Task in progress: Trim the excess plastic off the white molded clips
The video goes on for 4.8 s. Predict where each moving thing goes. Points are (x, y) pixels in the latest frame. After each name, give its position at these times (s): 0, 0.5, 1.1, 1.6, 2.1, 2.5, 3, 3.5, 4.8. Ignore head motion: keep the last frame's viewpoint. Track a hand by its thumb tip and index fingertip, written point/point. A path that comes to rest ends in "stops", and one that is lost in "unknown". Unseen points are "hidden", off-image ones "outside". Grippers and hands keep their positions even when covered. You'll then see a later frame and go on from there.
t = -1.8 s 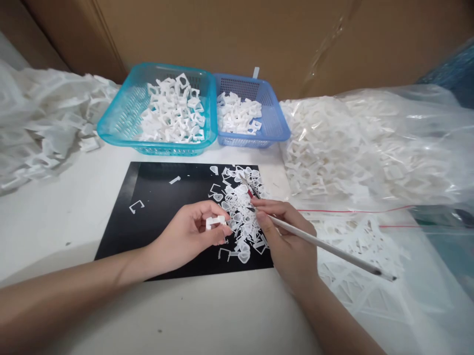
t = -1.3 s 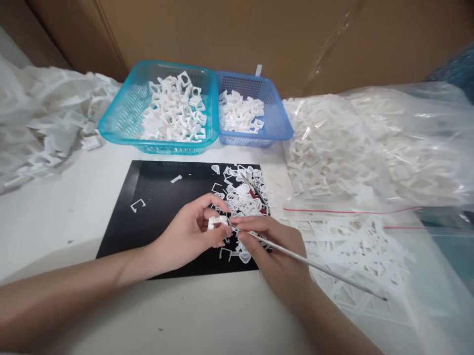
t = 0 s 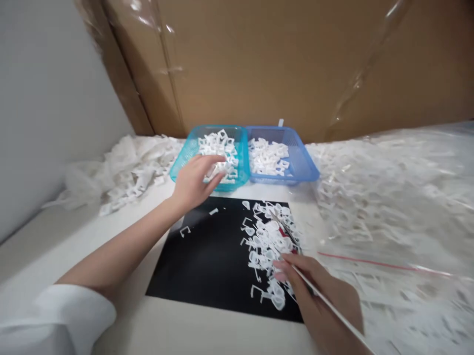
white molded clip: hidden hidden (151, 187) (253, 278) (248, 278) (252, 275) (254, 268) (257, 269) (257, 255)
long white-handled trimming knife: (326, 301) (320, 301) (314, 302) (362, 332) (342, 313) (355, 314) (353, 305) (391, 325) outside
left hand: (228, 183)/(228, 171) (155, 194)/(157, 185) (169, 190)/(165, 186) (248, 313)/(269, 288) (241, 302)/(260, 289) (245, 293)/(269, 275) (250, 278)/(271, 265) (252, 278)/(276, 263) (257, 270)/(269, 249)

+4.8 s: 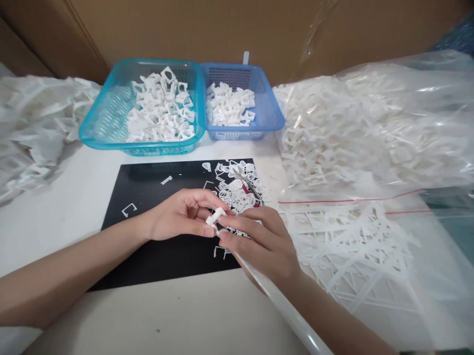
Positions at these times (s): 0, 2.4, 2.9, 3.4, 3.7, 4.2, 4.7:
white molded clip: hidden (58, 187) (208, 208) (205, 216) (207, 220) stops
long white-handled trimming knife: (278, 299) hidden (313, 238) (296, 266) (304, 261) (310, 268) (309, 251)
left hand: (216, 235)/(228, 211) (69, 190)/(62, 194) (205, 200)/(212, 203) (201, 212)/(219, 216) (207, 215)/(218, 221) (204, 230)/(219, 220) (207, 235)/(215, 226)

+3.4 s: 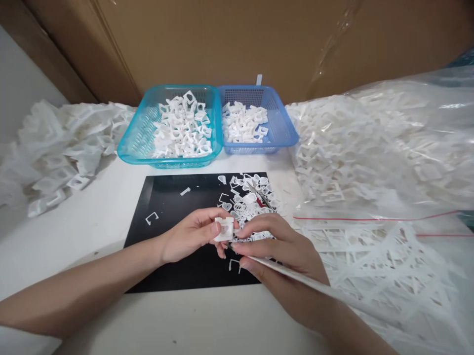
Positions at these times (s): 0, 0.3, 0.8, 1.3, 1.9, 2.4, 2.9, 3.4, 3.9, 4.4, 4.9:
long white-handled trimming knife: (318, 286) (326, 282) (333, 289) (331, 271) (339, 293) (342, 281) (351, 295) (289, 325) (315, 246) (328, 259) (304, 305)
left hand: (222, 225)/(236, 229) (227, 228)/(235, 234) (224, 242)/(236, 233) (227, 247)/(233, 239) (227, 252)/(237, 236) (225, 246)/(235, 237) (227, 249)/(233, 243) (231, 248)/(235, 240) (229, 252)/(231, 242) (230, 251)/(232, 242) (230, 256)/(236, 238)
right hand: (242, 252)/(229, 253) (239, 253)/(227, 255) (245, 250)/(235, 257) (246, 248)/(238, 255) (261, 236)/(248, 238) (247, 254)/(240, 255) (247, 252)/(239, 262) (236, 249)/(226, 256) (245, 246)/(239, 253) (246, 247)/(239, 256) (262, 231)/(247, 232)

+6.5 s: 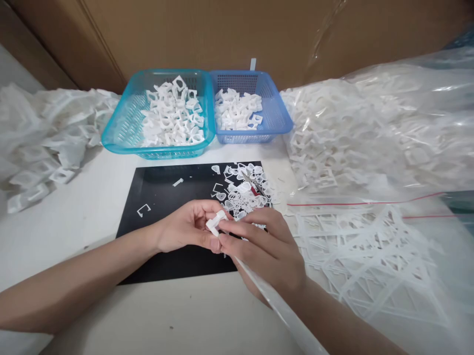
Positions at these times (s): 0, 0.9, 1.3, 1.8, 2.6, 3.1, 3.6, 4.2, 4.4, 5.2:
white molded clip: (217, 223) (222, 219) (220, 220) (219, 223) (222, 223) (220, 219) (220, 220) (226, 218) (223, 217) (216, 216)
long white-handled trimming knife: (276, 300) (294, 286) (291, 268) (292, 272) (282, 291) (291, 257) (272, 287) (274, 285) (294, 271) (290, 222)
left hand: (225, 248)/(229, 224) (218, 214)/(235, 197) (214, 217)/(230, 192) (215, 218)/(234, 195) (217, 218)/(236, 202) (223, 216)/(240, 206) (223, 221)/(238, 208) (223, 219)/(238, 205) (225, 216)/(237, 206) (228, 219)/(222, 213)
right hand: (229, 240)/(217, 242) (233, 226)/(221, 232) (232, 225)/(215, 222) (231, 226)/(216, 223) (235, 223)/(221, 221) (231, 221)/(218, 221) (227, 227)/(219, 228) (244, 222)/(232, 213) (260, 209)/(246, 202) (238, 218)/(232, 219)

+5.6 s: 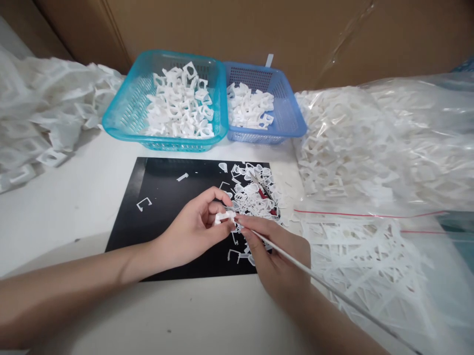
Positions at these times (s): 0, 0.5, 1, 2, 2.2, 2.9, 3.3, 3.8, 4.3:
long white-handled trimming knife: (318, 279) (336, 264) (303, 233) (310, 276) (289, 299) (321, 266) (312, 280) (291, 299) (265, 259)
left hand: (236, 220)/(230, 208) (235, 220)/(230, 215) (236, 225)/(227, 219) (234, 222)/(229, 219) (235, 223)/(228, 218) (238, 226)/(227, 218) (237, 226)/(230, 219) (238, 225)/(227, 216) (234, 229)/(233, 211)
right hand: (249, 228)/(236, 223) (258, 216)/(246, 211) (244, 221)/(238, 220) (243, 228)/(233, 225) (249, 226)/(234, 219) (245, 227)/(235, 229) (246, 230)/(232, 225) (249, 228)/(235, 218) (263, 214)/(250, 209)

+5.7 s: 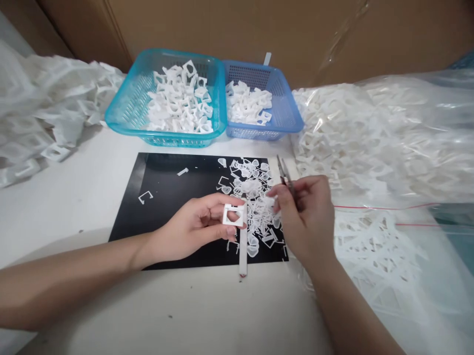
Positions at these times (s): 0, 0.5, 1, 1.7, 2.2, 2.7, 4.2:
red-handled metal snips: (287, 182) (265, 219) (263, 225) (264, 223) (262, 227) (258, 226) (258, 225)
right hand: (278, 188)/(287, 189) (257, 222)/(248, 216) (258, 228)/(249, 218) (260, 225)/(258, 217) (254, 230)/(254, 224) (250, 227)/(249, 224) (252, 224)/(250, 224)

